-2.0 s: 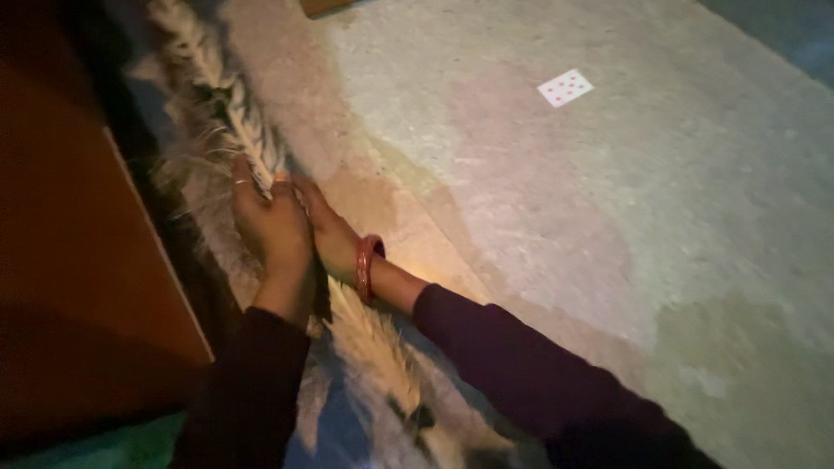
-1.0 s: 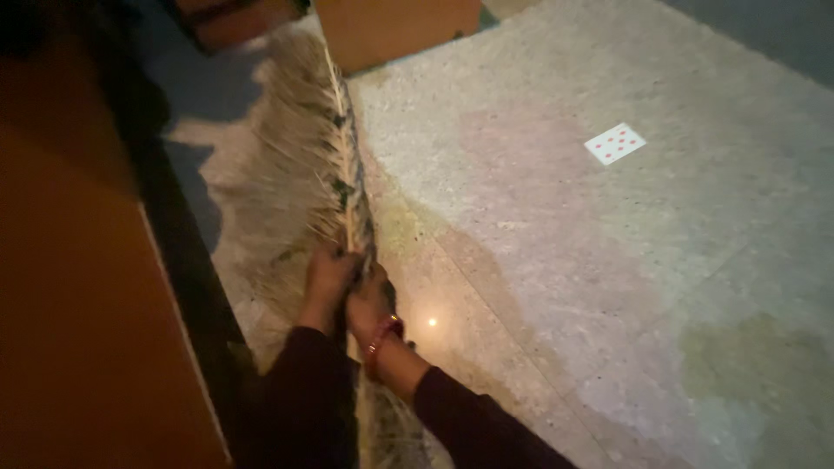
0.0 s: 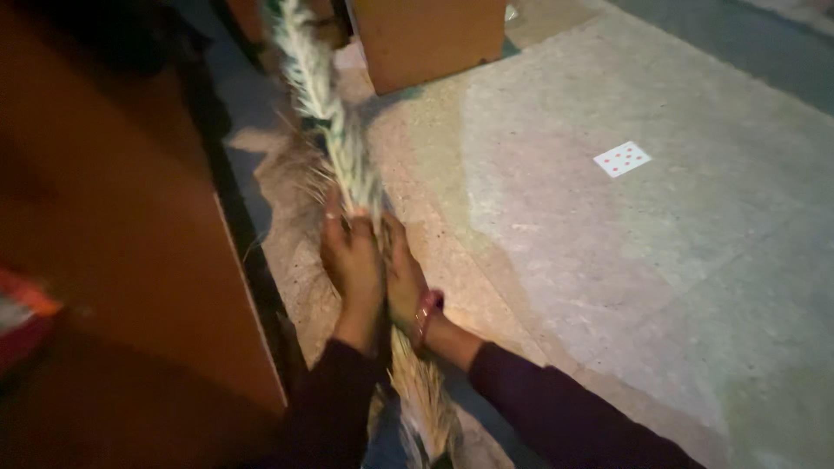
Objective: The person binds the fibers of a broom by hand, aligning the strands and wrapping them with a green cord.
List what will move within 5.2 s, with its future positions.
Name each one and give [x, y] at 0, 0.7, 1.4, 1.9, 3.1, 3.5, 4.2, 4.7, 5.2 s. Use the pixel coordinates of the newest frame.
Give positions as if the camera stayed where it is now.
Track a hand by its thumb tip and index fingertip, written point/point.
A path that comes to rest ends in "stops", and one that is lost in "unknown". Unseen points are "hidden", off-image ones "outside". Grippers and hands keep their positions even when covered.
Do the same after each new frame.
dried palm-fiber broom with green ties: [367, 232] [360, 208] [423, 290] [526, 342] [463, 278] [551, 317] [491, 296] [553, 324] [561, 287]
left hand: [362, 216]/[337, 189] [363, 180]/[362, 175] [435, 270]/[440, 250] [548, 320]/[538, 283] [483, 261]/[470, 244] [581, 318]/[572, 288] [507, 286]/[495, 265] [579, 325]/[571, 301] [581, 283]/[581, 250]
right hand: [369, 253]/[382, 211] [365, 206]/[382, 191] [436, 295]/[457, 277] [533, 351]/[553, 324] [485, 283]/[494, 276] [566, 345]/[583, 336] [499, 313]/[519, 299] [573, 344]/[592, 334] [550, 320]/[583, 300]

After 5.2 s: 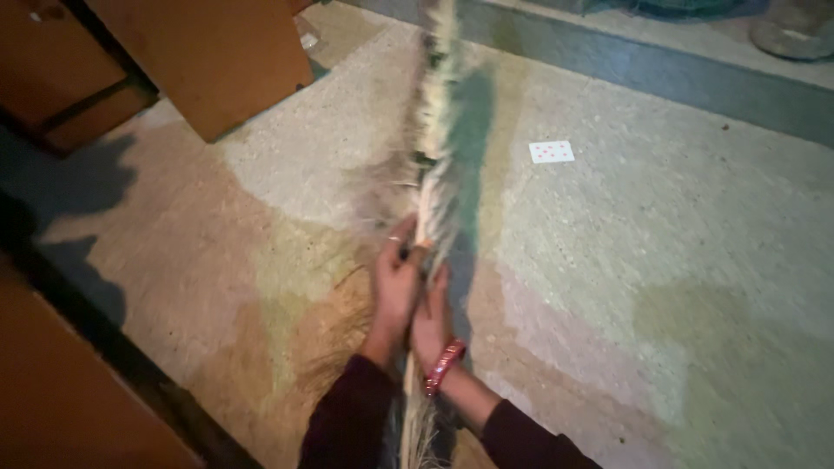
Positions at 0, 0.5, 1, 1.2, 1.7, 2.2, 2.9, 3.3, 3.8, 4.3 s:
dried palm-fiber broom with green ties: [414, 254] [363, 266] [436, 271] [444, 258] [295, 156] [339, 197] [378, 183] [422, 205] [397, 158] [368, 154]
left hand: [424, 244]/[416, 219] [372, 255]/[359, 243] [454, 263]/[442, 244] [452, 248]/[445, 237] [312, 129]/[298, 105] [337, 177]/[331, 161] [393, 165]/[388, 153] [438, 195]/[438, 179] [401, 133]/[395, 114] [367, 124]/[365, 119]
right hand: [415, 283]/[437, 258] [375, 273]/[384, 267] [445, 283]/[459, 278] [453, 274]/[449, 270] [292, 156]/[320, 159] [330, 208]/[347, 194] [387, 183]/[402, 179] [423, 212]/[441, 213] [393, 180]/[418, 161] [366, 141]/[378, 140]

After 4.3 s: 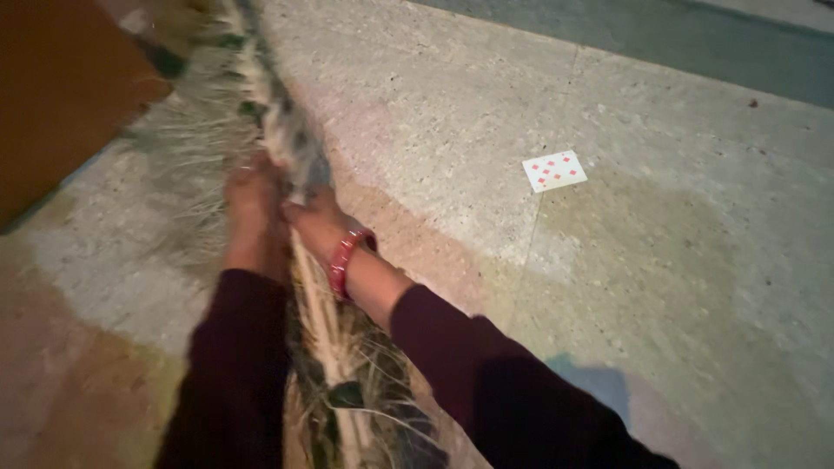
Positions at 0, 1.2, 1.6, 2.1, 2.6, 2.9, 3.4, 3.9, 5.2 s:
dried palm-fiber broom with green ties: [287, 208] [452, 276] [402, 275] [534, 279] [592, 282] [464, 279] [602, 308] [784, 373] outside
eight of diamonds playing card: [554, 171] [554, 171] [554, 171] [554, 171] [554, 171] [554, 171] [554, 171] hidden outside
left hand: [276, 160]/[270, 151] [459, 264]/[460, 223] [432, 262]/[421, 235] [570, 280]/[562, 250] [605, 243]/[582, 239] [475, 249]/[456, 252] [640, 302]/[629, 271] outside/[826, 333] outside
right hand: [279, 200]/[297, 186] [427, 332]/[480, 291] [424, 314]/[443, 283] [552, 322]/[579, 299] [602, 329]/[638, 285] [483, 317]/[501, 266] [618, 348]/[634, 323] [818, 419]/[831, 398] outside

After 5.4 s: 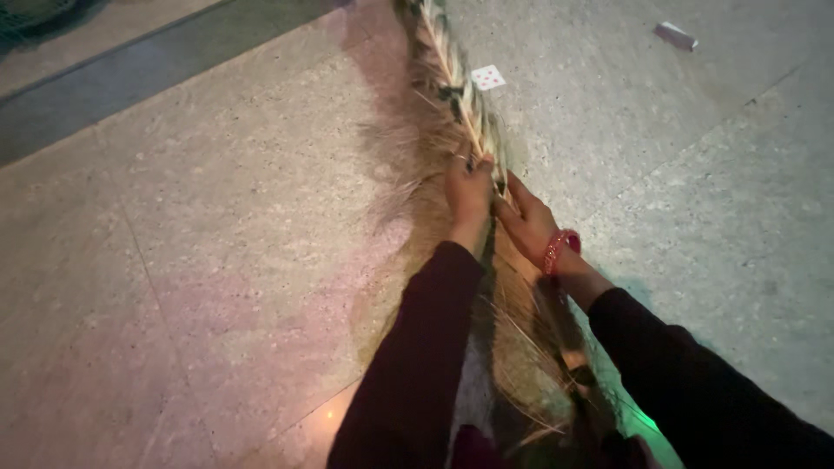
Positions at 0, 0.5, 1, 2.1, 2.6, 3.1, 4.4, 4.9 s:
dried palm-fiber broom with green ties: [482, 202] [333, 250] [402, 201] [543, 33] [505, 99] hidden [514, 95] [484, 87]
left hand: [487, 158]/[472, 147] [326, 212]/[300, 209] [414, 172]/[398, 164] outside outside outside [471, 232]/[511, 160] [532, 140]/[476, 72]
right hand: [495, 202]/[505, 171] [359, 239]/[350, 212] [428, 201]/[434, 180] [541, 5]/outside outside unknown

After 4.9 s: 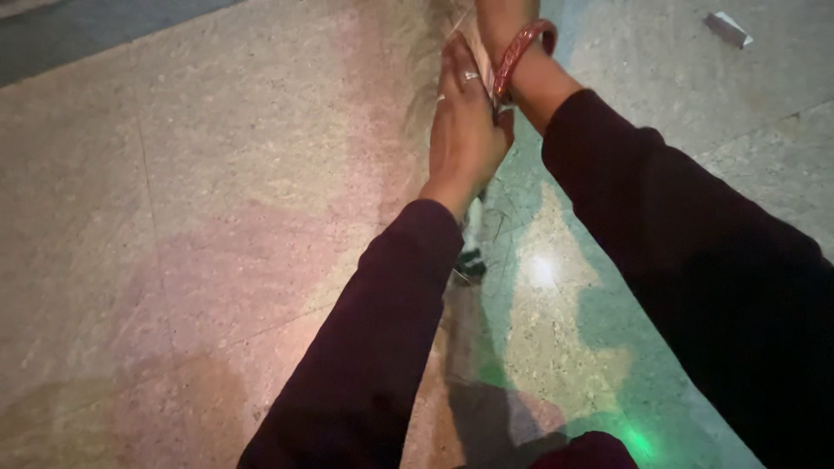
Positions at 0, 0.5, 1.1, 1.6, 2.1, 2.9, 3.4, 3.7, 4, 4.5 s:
dried palm-fiber broom with green ties: [469, 52] [420, 129] [496, 239] [608, 174] [581, 130] [573, 199] [618, 151] [509, 142] [501, 183] [590, 146]
left hand: [502, 113]/[447, 32] [466, 194]/[417, 116] [501, 245]/[508, 184] [582, 215]/[597, 168] [550, 129]/[558, 70] [575, 180]/[585, 141] [583, 147]/[635, 111] [455, 157]/[505, 120] [436, 184]/[472, 166] [534, 137]/[571, 123]
right hand: [464, 3]/[468, 1] [434, 128]/[431, 83] [525, 223]/[526, 199] [639, 163]/[647, 144] [595, 128]/[608, 110] [602, 179]/[612, 166] [623, 123]/[628, 115] [526, 125]/[537, 108] [523, 168]/[535, 164] [614, 147]/[638, 148]

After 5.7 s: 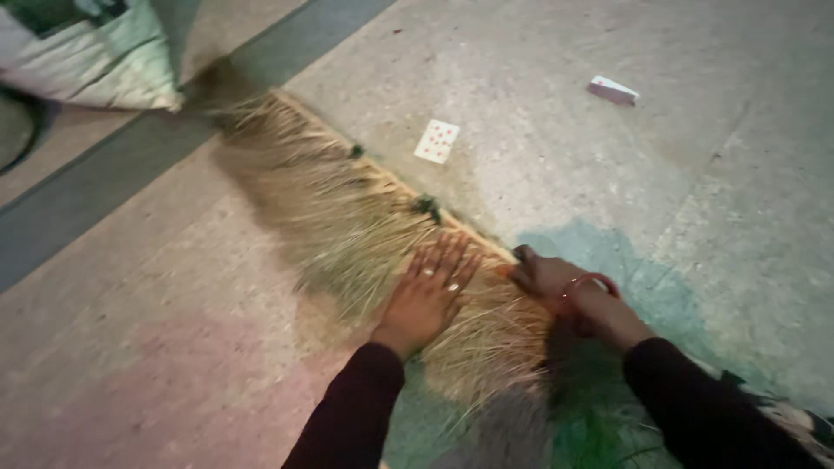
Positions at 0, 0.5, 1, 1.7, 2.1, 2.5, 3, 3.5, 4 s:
dried palm-fiber broom with green ties: [482, 287] [575, 221] [553, 348] [615, 257] [644, 260] [590, 362] [602, 266] [607, 182] [654, 341]
left hand: [467, 296]/[478, 249] [500, 247]/[540, 199] [502, 346]/[533, 310] [553, 243]/[582, 213] [601, 235]/[657, 197] [549, 326]/[619, 323] [599, 243]/[604, 192] [623, 149]/[612, 103] [653, 374]/[624, 317]
right hand: [508, 272]/[519, 256] [587, 202]/[612, 194] [586, 347]/[594, 317] [652, 241]/[655, 222] [659, 259]/[667, 221] [634, 366]/[628, 327] [620, 247]/[633, 230] [586, 212]/[665, 141] [783, 274]/outside

